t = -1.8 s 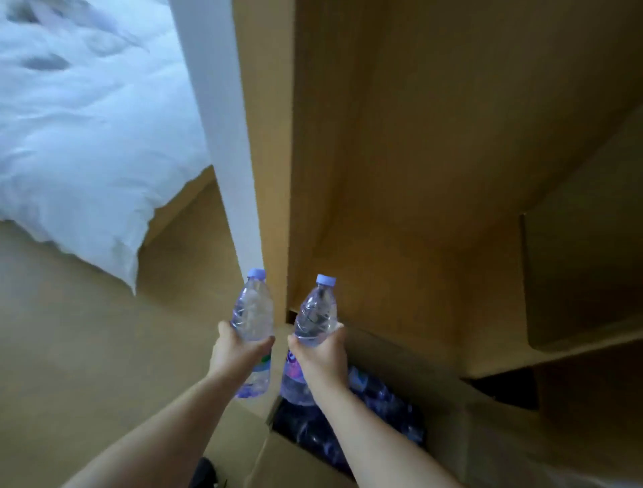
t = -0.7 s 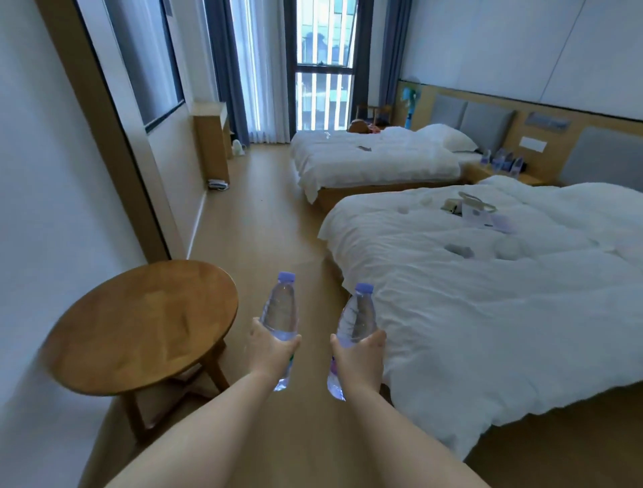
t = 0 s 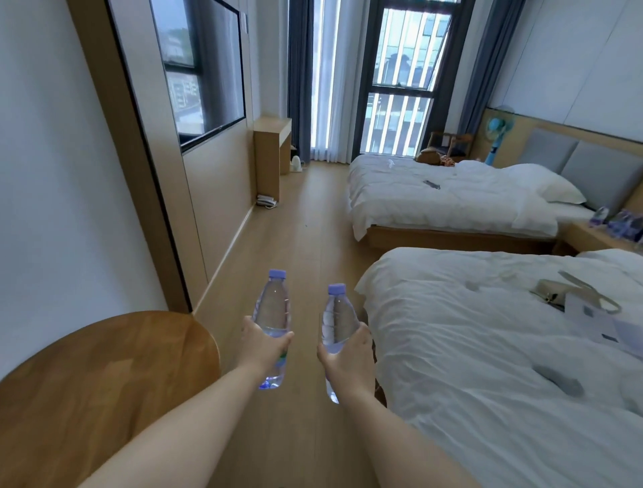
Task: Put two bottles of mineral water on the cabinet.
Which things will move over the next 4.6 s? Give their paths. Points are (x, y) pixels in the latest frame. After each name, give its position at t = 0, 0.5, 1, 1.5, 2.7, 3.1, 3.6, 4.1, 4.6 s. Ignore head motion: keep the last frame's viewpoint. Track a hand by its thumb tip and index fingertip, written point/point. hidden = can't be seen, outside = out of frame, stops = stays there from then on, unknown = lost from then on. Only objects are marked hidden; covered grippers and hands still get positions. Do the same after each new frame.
clear water bottle with purple cap: (271, 328) (290, 225) (305, 183) (306, 162) (296, 127) (292, 119) (287, 117) (273, 117) (261, 118)
clear water bottle with purple cap: (340, 340) (331, 222) (338, 177) (330, 155) (310, 124) (304, 116) (299, 111) (284, 110) (269, 110)
left hand: (293, 330)/(264, 323) (302, 229)/(284, 222) (315, 186)/(300, 184) (313, 163)/(301, 162) (301, 128)/(293, 128) (296, 119)/(290, 119) (291, 117)/(285, 117) (276, 116)/(271, 117) (264, 117)/(257, 118)
right hand: (315, 339)/(353, 322) (317, 227)/(340, 224) (329, 182)/(344, 183) (323, 160)/(335, 161) (307, 128)/(313, 129) (300, 120)/(306, 121) (295, 115)/(299, 116) (279, 112)/(282, 117) (266, 114)/(265, 117)

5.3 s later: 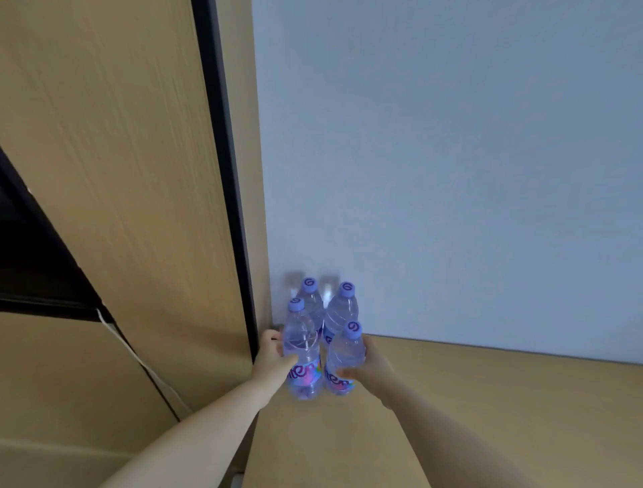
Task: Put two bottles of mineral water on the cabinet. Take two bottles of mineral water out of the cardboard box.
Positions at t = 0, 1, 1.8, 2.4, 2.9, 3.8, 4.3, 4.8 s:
left hand: (301, 354)/(288, 340) (318, 347)/(316, 333) (312, 347)/(312, 342) unknown

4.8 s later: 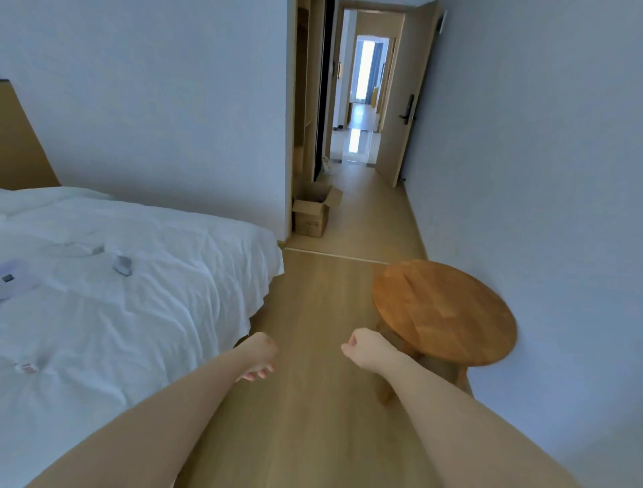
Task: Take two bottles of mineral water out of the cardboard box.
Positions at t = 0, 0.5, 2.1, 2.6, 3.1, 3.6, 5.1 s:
left hand: (271, 353)/(275, 353) (280, 243)/(283, 248) unknown
right hand: (343, 345)/(351, 351) (323, 240)/(328, 247) unknown

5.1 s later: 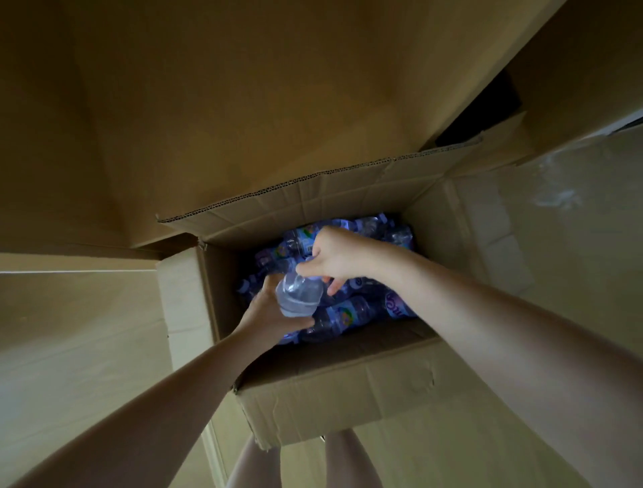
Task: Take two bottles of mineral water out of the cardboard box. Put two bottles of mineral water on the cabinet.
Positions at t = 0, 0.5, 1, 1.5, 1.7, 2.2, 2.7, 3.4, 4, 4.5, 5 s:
clear water bottle with purple cap: (299, 292) (301, 285) (280, 303) (262, 307) (260, 310) (285, 294) (273, 305) (218, 323) hidden hidden hidden
clear water bottle with purple cap: hidden hidden (350, 283) (330, 287) (343, 276) (363, 270) (346, 260) (316, 302) hidden hidden hidden
left hand: (319, 329)/(296, 289) (309, 267)/(316, 274) (306, 298)/(294, 298) (284, 307)/(276, 298) (282, 311)/(275, 300) (307, 293)/(300, 284) (294, 307)/(282, 294) (251, 320)/(246, 295) unknown
right hand: (302, 269)/(325, 274) (302, 261)/(288, 280) (323, 297)/(319, 299) (340, 275)/(348, 281) (350, 253)/(363, 264) (358, 227)/(381, 221) (327, 266)/(363, 267) (304, 320)/(312, 299) unknown

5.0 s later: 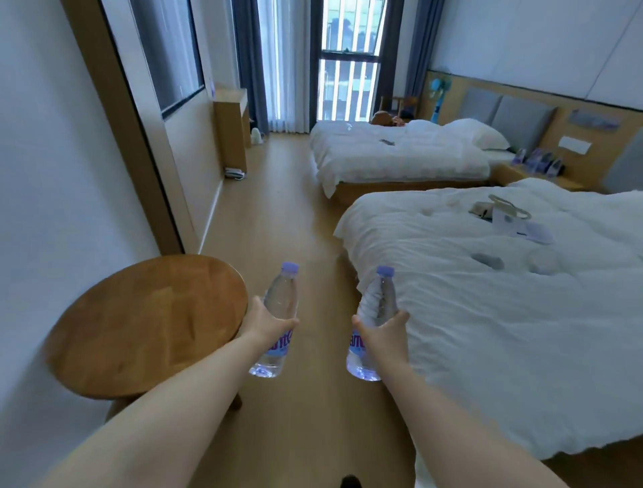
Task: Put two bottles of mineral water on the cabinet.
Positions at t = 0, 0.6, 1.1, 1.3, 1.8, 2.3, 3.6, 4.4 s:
clear water bottle with purple cap: (275, 321) (285, 204) (274, 155) (281, 146) (279, 120) (268, 105) (257, 89) (244, 82)
clear water bottle with purple cap: (373, 323) (336, 199) (315, 154) (315, 146) (310, 118) (290, 106) (270, 87) (251, 82)
left hand: (301, 319)/(270, 303) (298, 206)/(276, 204) (284, 158)/(269, 159) (289, 150)/(276, 149) (286, 123)/(273, 124) (273, 108)/(263, 108) (261, 92)/(254, 94) (246, 83)/(241, 89)
right hand: (356, 313)/(386, 316) (323, 202)/(338, 200) (308, 157)/(321, 157) (307, 148)/(320, 149) (304, 120)/(315, 122) (285, 109)/(294, 109) (267, 90)/(271, 90) (248, 84)/(249, 88)

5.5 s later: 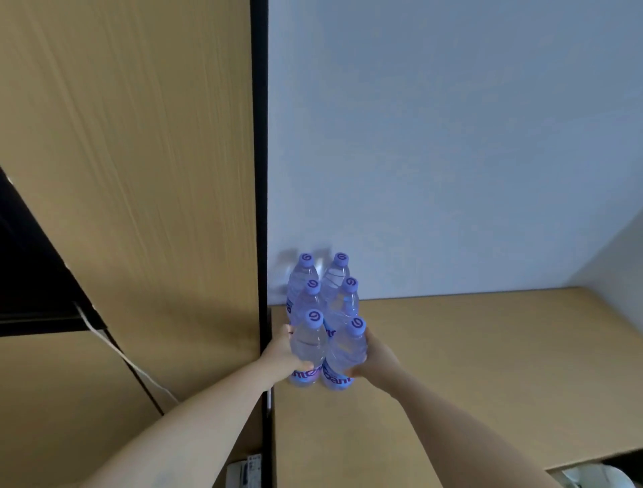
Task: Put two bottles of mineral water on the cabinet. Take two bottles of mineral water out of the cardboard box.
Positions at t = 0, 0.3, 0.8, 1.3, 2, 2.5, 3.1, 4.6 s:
clear water bottle with purple cap: (307, 348) (312, 345) (317, 346) (321, 346) (316, 354) hidden hidden hidden
clear water bottle with purple cap: (345, 354) (347, 343) (357, 345) (359, 343) (354, 353) hidden hidden hidden
left hand: (313, 368)/(302, 336) (313, 365)/(304, 339) (322, 363)/(309, 337) (326, 361)/(315, 334) outside unknown
right hand: (345, 368)/(345, 332) (350, 357)/(351, 329) (346, 354)/(354, 334) (341, 359)/(352, 343) (143, 472)/(159, 473) outside unknown

